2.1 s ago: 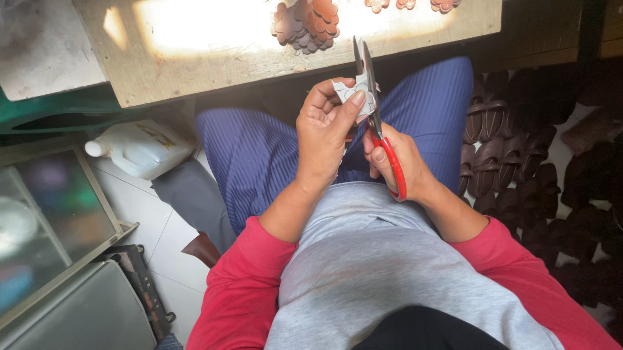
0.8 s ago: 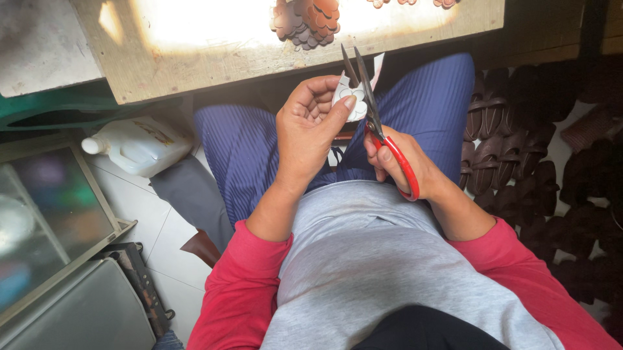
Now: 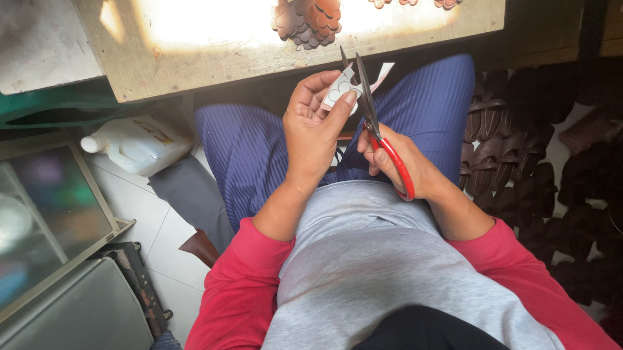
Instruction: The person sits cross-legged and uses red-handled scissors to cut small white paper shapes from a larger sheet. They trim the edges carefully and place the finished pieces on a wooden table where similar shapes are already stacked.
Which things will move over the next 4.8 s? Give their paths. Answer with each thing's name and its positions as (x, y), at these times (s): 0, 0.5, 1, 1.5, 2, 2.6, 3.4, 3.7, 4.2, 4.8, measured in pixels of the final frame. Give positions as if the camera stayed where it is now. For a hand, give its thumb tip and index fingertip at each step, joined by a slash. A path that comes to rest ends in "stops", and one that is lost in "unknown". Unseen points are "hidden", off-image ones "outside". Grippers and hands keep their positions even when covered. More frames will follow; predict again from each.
left hand: (348, 98)/(335, 75) (355, 102)/(344, 81) (356, 99)/(345, 79) (355, 101)/(344, 79) (349, 101)/(339, 77) (345, 98)/(334, 74) (348, 98)/(336, 75) (346, 98)/(334, 74) (338, 94)/(326, 69) (328, 89)/(312, 64)
right hand: (377, 152)/(361, 147) (378, 153)/(362, 142) (382, 150)/(368, 149) (382, 149)/(372, 152) (380, 150)/(374, 155) (378, 152)/(366, 154) (374, 153)/(370, 153) (375, 151)/(373, 156) (374, 153)/(377, 160) (369, 156)/(379, 163)

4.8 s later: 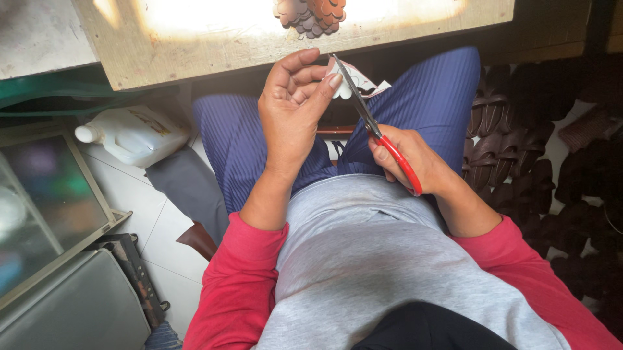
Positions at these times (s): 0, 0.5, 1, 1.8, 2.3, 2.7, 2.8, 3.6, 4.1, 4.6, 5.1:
red-handled scissors: (374, 125) (371, 127) (374, 122) (374, 122) (374, 121) (374, 121) (374, 121) (383, 113) stops
white flower-pattern cutout piece: (343, 82) (337, 83) (346, 82) (355, 88) (355, 88) (355, 88) (354, 88) (368, 91) (371, 94) (369, 94) (361, 95)
left hand: (332, 80)/(315, 54) (323, 74)/(308, 53) (335, 84)/(320, 55) (345, 89)/(332, 61) (347, 89)/(334, 61) (345, 89)/(332, 62) (344, 89)/(332, 61) (361, 93)/(357, 85) (368, 99)/(362, 92) (366, 100)/(359, 90) (357, 98)/(354, 88)
right hand: (372, 151)/(382, 158) (370, 150)/(378, 160) (380, 146)/(369, 153) (380, 148)/(366, 149) (381, 147)/(375, 152) (379, 147)/(377, 153) (379, 148)/(379, 153) (391, 142)/(367, 139) (390, 142)/(370, 138) (387, 141)/(376, 140) (385, 145)/(380, 147)

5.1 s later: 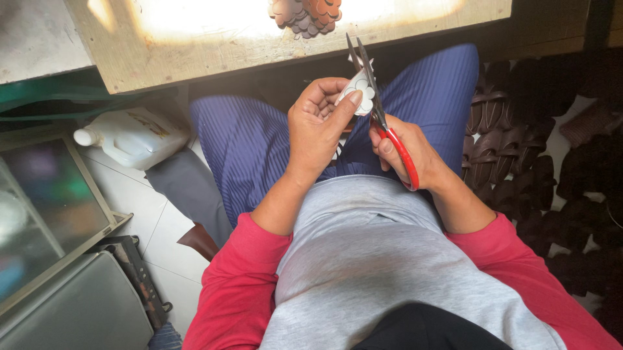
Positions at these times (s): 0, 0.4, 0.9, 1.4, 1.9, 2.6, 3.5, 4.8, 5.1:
red-handled scissors: (379, 114) (376, 116) (379, 117) (380, 118) (378, 120) (376, 121) (379, 118) (372, 125) (372, 126)
white flower-pattern cutout piece: (359, 94) (355, 94) (358, 96) (356, 95) (351, 94) (345, 86) (352, 85) (345, 82) (344, 83)
left hand: (355, 97)/(352, 87) (351, 92)/(350, 81) (355, 97)/(352, 82) (352, 97)/(345, 74) (348, 94)/(340, 72) (332, 82)/(322, 61) (355, 94)/(338, 64) (336, 85)/(315, 56) (334, 83)/(314, 56)
right hand: (384, 144)/(378, 146) (378, 144)/(368, 140) (385, 146)/(374, 145) (385, 146)/(377, 148) (383, 146)/(380, 151) (377, 144)/(381, 153) (383, 142)/(375, 148) (373, 147)/(382, 158) (374, 146)/(382, 160)

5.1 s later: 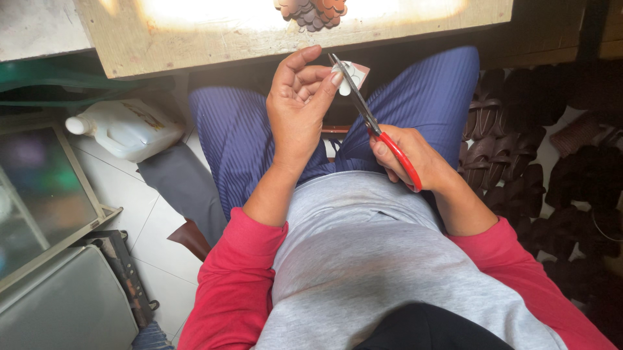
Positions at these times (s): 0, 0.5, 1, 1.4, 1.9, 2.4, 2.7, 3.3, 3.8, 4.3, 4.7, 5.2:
red-handled scissors: (372, 122) (372, 118) (377, 111) (379, 112) (378, 112) (380, 110) (378, 110) (376, 113) (375, 114) (371, 117) stops
white flower-pattern cutout piece: (347, 78) (349, 79) (360, 82) (364, 87) (365, 87) (367, 88) (365, 86) (363, 95) (357, 93) (349, 93) (342, 92) (340, 81)
left hand: (336, 78)/(318, 49) (340, 82)/(326, 55) (356, 95)/(349, 71) (365, 98)/(360, 87) (366, 98)/(361, 91) (367, 100)/(362, 100) (364, 95)/(360, 88) (361, 96)/(357, 81) (353, 92)/(349, 76) (342, 90)/(335, 72) (335, 86)/(329, 68) (345, 87)/(334, 66)
right hand: (374, 142)/(381, 157) (377, 142)/(367, 147) (381, 138)/(363, 140) (385, 141)/(359, 137) (383, 140)/(363, 136) (379, 139)/(365, 133) (379, 138)/(367, 137) (382, 138)/(362, 139) (381, 139)/(368, 145) (375, 139)/(371, 150) (373, 141)/(373, 152) (367, 137)/(367, 147)

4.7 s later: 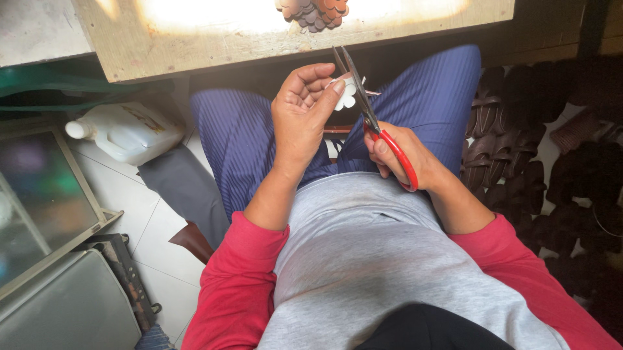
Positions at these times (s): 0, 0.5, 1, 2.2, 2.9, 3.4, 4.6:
white flower-pattern cutout piece: (345, 92) (342, 81) (348, 88) (348, 86) (343, 85) (339, 85) (362, 88)
left hand: (338, 86)/(331, 68) (347, 88)/(336, 67) (352, 94)/(345, 74) (348, 92)/(341, 72) (337, 89)/(325, 67) (329, 84)/(313, 62) (361, 99)/(357, 88)
right hand: (377, 142)/(376, 153) (371, 138)/(370, 148) (376, 137)/(366, 142) (375, 140)/(369, 146) (372, 146)/(377, 154) (369, 147)/(377, 157) (381, 138)/(361, 139)

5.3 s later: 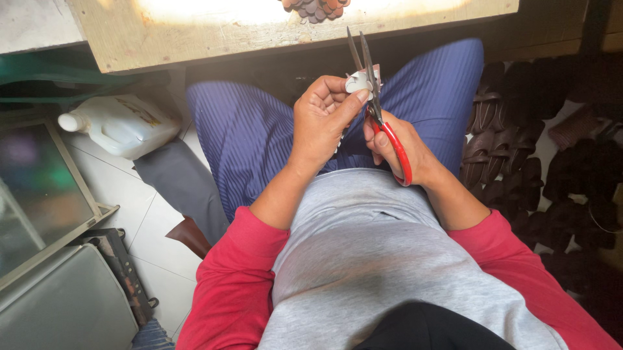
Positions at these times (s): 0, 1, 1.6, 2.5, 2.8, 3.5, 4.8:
white flower-pattern cutout piece: (361, 83) (361, 92) (354, 98) (352, 89) (359, 93) (360, 95) (346, 92)
left hand: (360, 94)/(356, 88) (361, 91)/(357, 77) (348, 81)/(348, 82) (351, 89)/(337, 56) (355, 91)/(345, 67) (356, 94)/(347, 75) (342, 89)/(333, 65)
right hand: (380, 135)/(369, 138) (381, 132)/(358, 129) (369, 138)/(363, 137) (370, 136)/(360, 132) (378, 131)/(358, 132) (378, 132)/(360, 132) (373, 136)/(373, 145)

